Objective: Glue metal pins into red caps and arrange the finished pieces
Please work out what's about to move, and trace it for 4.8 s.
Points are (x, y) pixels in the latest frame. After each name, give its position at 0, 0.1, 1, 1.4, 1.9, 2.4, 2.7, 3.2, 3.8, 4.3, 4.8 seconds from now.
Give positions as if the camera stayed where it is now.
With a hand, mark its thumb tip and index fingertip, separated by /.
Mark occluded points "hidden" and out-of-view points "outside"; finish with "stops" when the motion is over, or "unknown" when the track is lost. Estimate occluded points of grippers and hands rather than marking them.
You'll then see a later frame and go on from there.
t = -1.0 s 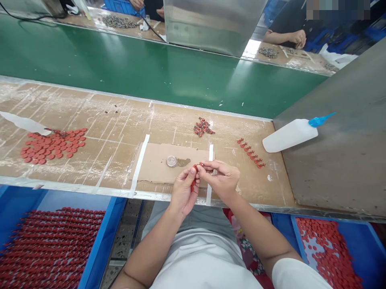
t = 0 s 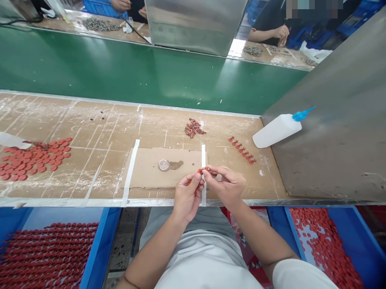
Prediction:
red cap with metal pin: (203, 171) (205, 171) (258, 169) (255, 165) stops
handful of red caps: hidden hidden (197, 185) (198, 184) (202, 184) (198, 188) (193, 193) (184, 202) (161, 197) (149, 197) (149, 195)
round red cap: hidden hidden hidden hidden hidden hidden (206, 184) (192, 182) (161, 180) (148, 180) (148, 178)
metal pin with red head: hidden hidden hidden hidden hidden hidden hidden hidden hidden (192, 116) (189, 153)
left hand: (199, 175)/(200, 173) (201, 175)/(202, 173) (196, 173)/(200, 163) (197, 174)/(201, 164) (199, 172)/(209, 163) (201, 176)/(207, 168) (204, 182)/(210, 180) (187, 181)/(192, 174) (159, 183)/(161, 174) (145, 184)/(146, 173) (146, 183)/(144, 175)
right hand: (205, 174)/(207, 168) (208, 174)/(210, 167) (261, 171)/(265, 167) (258, 168)/(261, 163) (247, 182)/(251, 175) (210, 187)/(210, 175) (211, 187)/(205, 171) (199, 164)/(197, 155) (190, 121)/(192, 122) (191, 116)/(189, 118) (192, 152)/(191, 154)

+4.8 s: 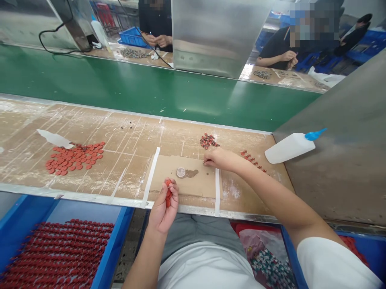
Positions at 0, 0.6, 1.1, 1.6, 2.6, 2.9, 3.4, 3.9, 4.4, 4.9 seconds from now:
round red cap: (168, 183) (168, 182) (167, 183) (169, 183) (166, 182) (172, 183) (182, 186) stops
metal pin with red head: (204, 163) (201, 166) (202, 160) (181, 167) (179, 169) (189, 166) (188, 182) stops
left hand: (165, 187)/(166, 179) (164, 185)/(166, 176) (164, 185)/(165, 180) (169, 186)/(167, 180) (166, 186)/(165, 181) (170, 186)/(170, 181) (180, 188)/(180, 183) (180, 189)/(181, 183) stops
right hand: (208, 162)/(207, 164) (203, 167)/(200, 167) (201, 164)/(202, 161) (184, 171)/(181, 169) (181, 173)/(180, 169) (189, 170)/(190, 164) (188, 187)/(190, 180) (188, 188)/(188, 183) stops

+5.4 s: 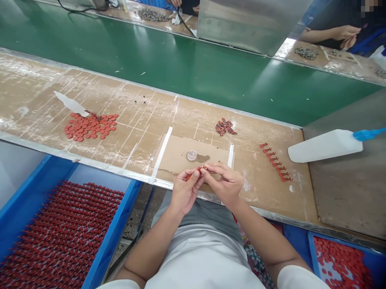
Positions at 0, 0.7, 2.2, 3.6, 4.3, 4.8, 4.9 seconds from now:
handful of red caps: hidden (203, 180) (221, 184) (216, 186) (209, 191) (204, 195) hidden
round red cap: (200, 170) (215, 172) (287, 185) (283, 183) stops
metal pin with red head: (204, 168) (221, 171) (293, 186) (287, 183) stops
round red cap: hidden hidden hidden (215, 190) (226, 190) (210, 180) (207, 181)
left hand: (197, 172)/(197, 171) (214, 176)/(213, 174) (219, 167)/(230, 170) (211, 168)/(228, 167) (222, 186)/(230, 188) (207, 181)/(209, 176) (205, 181)/(207, 177)
right hand: (204, 173)/(206, 168) (220, 176)/(224, 172) (290, 187)/(301, 184) (216, 198)/(221, 188) (237, 201)/(237, 196) (238, 141)/(239, 135) (237, 136)/(237, 130)

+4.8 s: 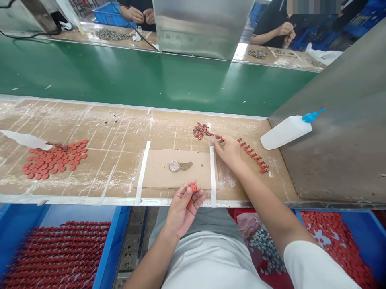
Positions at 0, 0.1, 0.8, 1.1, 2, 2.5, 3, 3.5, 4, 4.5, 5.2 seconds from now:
round red cap: (194, 187) (191, 188) (187, 190) (181, 189) (169, 185) (170, 186) (169, 186) (170, 182) (180, 179) stops
metal pin with red head: (213, 135) (212, 134) (215, 137) (212, 140) (175, 159) (172, 162) (171, 163) (187, 154) (187, 174) (186, 176) (183, 177)
left hand: (191, 189)/(193, 183) (189, 190)/(191, 185) (185, 191)/(185, 185) (178, 191)/(179, 185) (168, 189)/(167, 182) (168, 190)/(169, 182) (168, 190)/(169, 183) (168, 186)/(169, 178) (178, 182)/(179, 175) stops
right hand: (215, 142)/(215, 137) (213, 137)/(213, 132) (215, 141)/(215, 135) (212, 141)/(213, 137) (177, 162)/(178, 156) (175, 166)/(171, 163) (174, 167)/(170, 164) (188, 155)/(188, 152) (188, 181)/(189, 173) (188, 183)/(188, 176) (186, 184)/(185, 177)

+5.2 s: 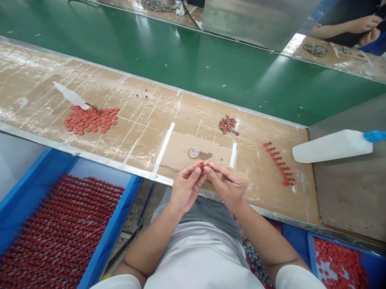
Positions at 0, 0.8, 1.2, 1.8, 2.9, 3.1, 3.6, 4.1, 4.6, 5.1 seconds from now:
handful of red caps: hidden (198, 174) (206, 174) (220, 176) (219, 180) (219, 180) (220, 183) (222, 178) (221, 178) (217, 179)
round red cap: (201, 167) (210, 166) (218, 167) (234, 169) (270, 161) stops
metal pin with red head: (207, 165) (215, 165) (224, 166) (240, 168) (275, 162) (274, 161) stops
left hand: (199, 168)/(200, 162) (209, 169)/(208, 166) (218, 171)/(215, 168) (234, 174)/(231, 170) (228, 171)/(229, 169) (223, 167)/(229, 168) (219, 166)/(234, 168) (218, 165)/(233, 165) (214, 164)/(230, 164) (216, 168)/(225, 166)
right hand: (207, 172)/(210, 165) (215, 172)/(216, 166) (222, 172)/(226, 165) (237, 174)/(241, 167) (272, 163)/(275, 161) (271, 163)/(274, 160) (272, 164)/(277, 161) (218, 194)/(218, 185) (219, 196)/(217, 188) (227, 194)/(231, 186)

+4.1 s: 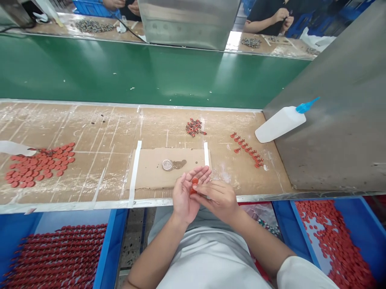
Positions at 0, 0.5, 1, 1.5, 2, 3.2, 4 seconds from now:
round red cap: (192, 190) (192, 192) (198, 193) (197, 183) (184, 182) (176, 183) (153, 181)
metal pin with red head: (203, 133) (203, 133) (203, 133) (203, 133) (202, 133) (199, 136) (194, 142)
left hand: (187, 172)/(202, 167) (183, 173)/(198, 167) (186, 176)/(195, 170) (193, 184)/(194, 177) (179, 183)/(181, 178) (176, 188)/(174, 179) (152, 186)/(151, 179)
right hand: (197, 199)/(193, 191) (198, 201)/(192, 195) (202, 198)/(204, 188) (203, 185)/(207, 182) (202, 139)/(203, 134) (202, 139)/(197, 139) (193, 144)/(192, 139)

